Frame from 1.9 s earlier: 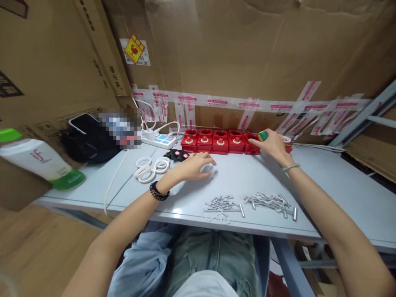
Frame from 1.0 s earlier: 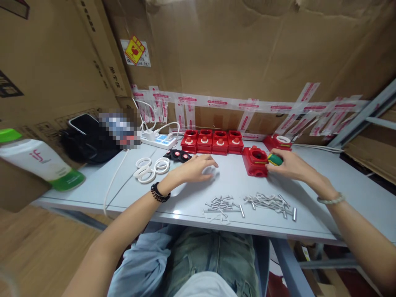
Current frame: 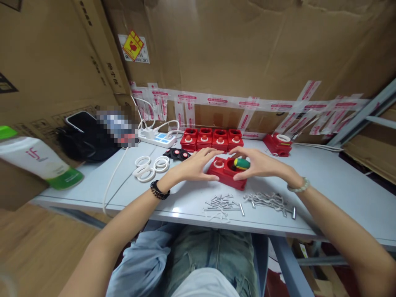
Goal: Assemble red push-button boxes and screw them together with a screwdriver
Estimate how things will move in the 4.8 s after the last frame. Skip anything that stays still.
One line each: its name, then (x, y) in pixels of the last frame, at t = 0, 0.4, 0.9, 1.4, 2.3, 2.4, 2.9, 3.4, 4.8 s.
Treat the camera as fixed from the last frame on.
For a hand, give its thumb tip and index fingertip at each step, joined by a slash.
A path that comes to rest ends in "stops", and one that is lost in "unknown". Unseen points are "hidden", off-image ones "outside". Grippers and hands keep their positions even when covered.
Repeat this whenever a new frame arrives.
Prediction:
green and yellow screwdriver: (242, 164) (245, 158) (245, 160) (244, 167) (257, 176) (257, 176) (257, 176) (257, 176) hidden
red push-button box cover: (227, 169) (221, 168) (221, 156) (223, 156) (245, 154) (248, 153) (245, 153) (249, 153) (244, 155)
white plastic ring: (161, 165) (161, 165) (161, 165) (161, 165) (161, 165) (161, 165) (161, 164) (214, 146) (235, 152)
left hand: (218, 180)/(225, 153) (217, 186)/(218, 162) (220, 172)/(216, 148) (222, 173)/(217, 149) (193, 147)/(192, 138) (177, 149)/(173, 144) (165, 170)/(165, 158) (216, 153)/(212, 137) (239, 166)/(240, 139)
right hand: (234, 178)/(229, 156) (238, 161)/(241, 162) (238, 164)/(235, 160) (237, 171)/(234, 167) unknown

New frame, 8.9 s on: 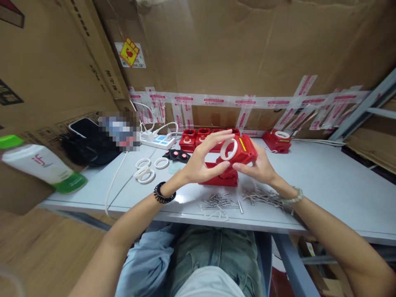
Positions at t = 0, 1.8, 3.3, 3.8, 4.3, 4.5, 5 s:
red push-button box cover: (239, 150) (240, 162) (238, 170) (239, 168) (239, 166) (240, 152) (236, 152)
white plastic ring: (228, 149) (231, 151) (227, 158) (230, 170) (230, 153) (238, 141) (241, 145)
left hand: (231, 162)/(235, 139) (232, 165)/(239, 146) (233, 167)/(230, 149) (240, 194)/(239, 160) (233, 168)/(236, 141) (240, 173)/(234, 137) (235, 171)/(229, 140)
right hand: (230, 167)/(234, 146) (244, 142)/(226, 153) (238, 151)/(225, 160) unknown

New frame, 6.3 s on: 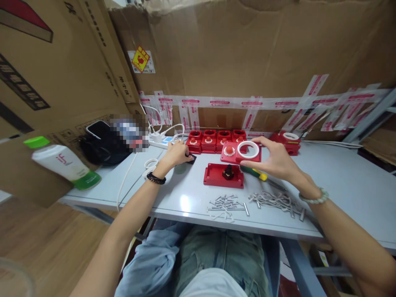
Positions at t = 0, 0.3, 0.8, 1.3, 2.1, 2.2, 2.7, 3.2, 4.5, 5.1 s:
red push-button box cover: (241, 152) (243, 148) (254, 137) (251, 139) (248, 141) (248, 141) (248, 142) (248, 142) (250, 140) (246, 142)
white plastic ring: (248, 149) (252, 146) (263, 136) (260, 138) (258, 140) (257, 140) (256, 140) (257, 140) (259, 139) (255, 141)
black square button module: (191, 158) (194, 153) (231, 165) stops
clear round disc: (181, 168) (181, 168) hidden hidden hidden hidden hidden (184, 163) (229, 165) (229, 166)
left hand: (192, 157)/(186, 157) (192, 154)/(190, 154) (231, 165)/(229, 163) (230, 167)/(229, 165) (230, 167)/(230, 166) (231, 167)/(231, 164) (189, 167)/(184, 163) (188, 169)/(186, 161) (233, 172)/(235, 160) (224, 159)/(217, 157)
right hand: (241, 162)/(248, 145) (244, 159)/(249, 142) (251, 148)/(263, 132) (248, 150)/(259, 134) (246, 152)/(256, 136) (246, 152)/(256, 136) (246, 152)/(256, 137) (246, 152)/(255, 137) (248, 151)/(259, 134) (244, 153)/(252, 138)

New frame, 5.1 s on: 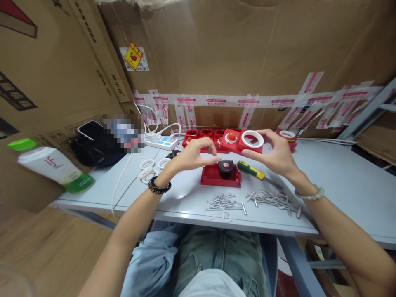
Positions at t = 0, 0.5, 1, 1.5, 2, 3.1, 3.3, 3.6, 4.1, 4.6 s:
green and yellow screwdriver: (255, 172) (255, 172) (255, 172) (255, 172) (255, 172) (255, 172) (252, 171) (252, 169) (271, 145) (248, 164)
red push-button box cover: (243, 141) (223, 160) (222, 164) (220, 166) (220, 168) stops
white plastic ring: (252, 139) (229, 156) (228, 161) (227, 163) stops
left hand: (221, 158)/(214, 156) (227, 175)/(229, 149) (226, 177)/(229, 155) (225, 180)/(228, 159) (224, 182)/(227, 160) (226, 185)/(226, 164) (223, 185)/(226, 163) (223, 186)/(226, 159) stops
right hand: (241, 152)/(249, 136) (224, 170)/(228, 147) (228, 175)/(226, 168) (231, 173)/(226, 169) (230, 176)/(227, 169) (247, 169)/(249, 161) (247, 176)/(249, 168) (251, 173)/(255, 171) (261, 144)/(271, 143) (241, 166)/(248, 163)

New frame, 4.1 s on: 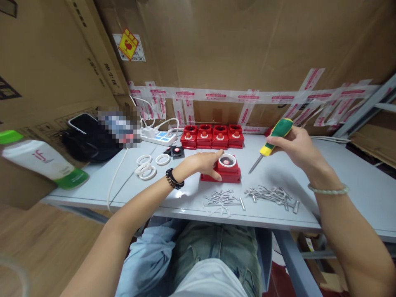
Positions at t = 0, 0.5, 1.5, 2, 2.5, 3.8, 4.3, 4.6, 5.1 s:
green and yellow screwdriver: (273, 141) (248, 160) (252, 158) (261, 148) (267, 138) hidden (242, 132) stops
small silver screw: hidden (234, 195) (233, 192) (235, 179) (237, 156) hidden hidden hidden hidden
right hand: (262, 140)/(271, 139) (240, 162)/(248, 159) (242, 157)/(251, 154) (253, 144)/(261, 141) (263, 132)/(269, 134) unknown

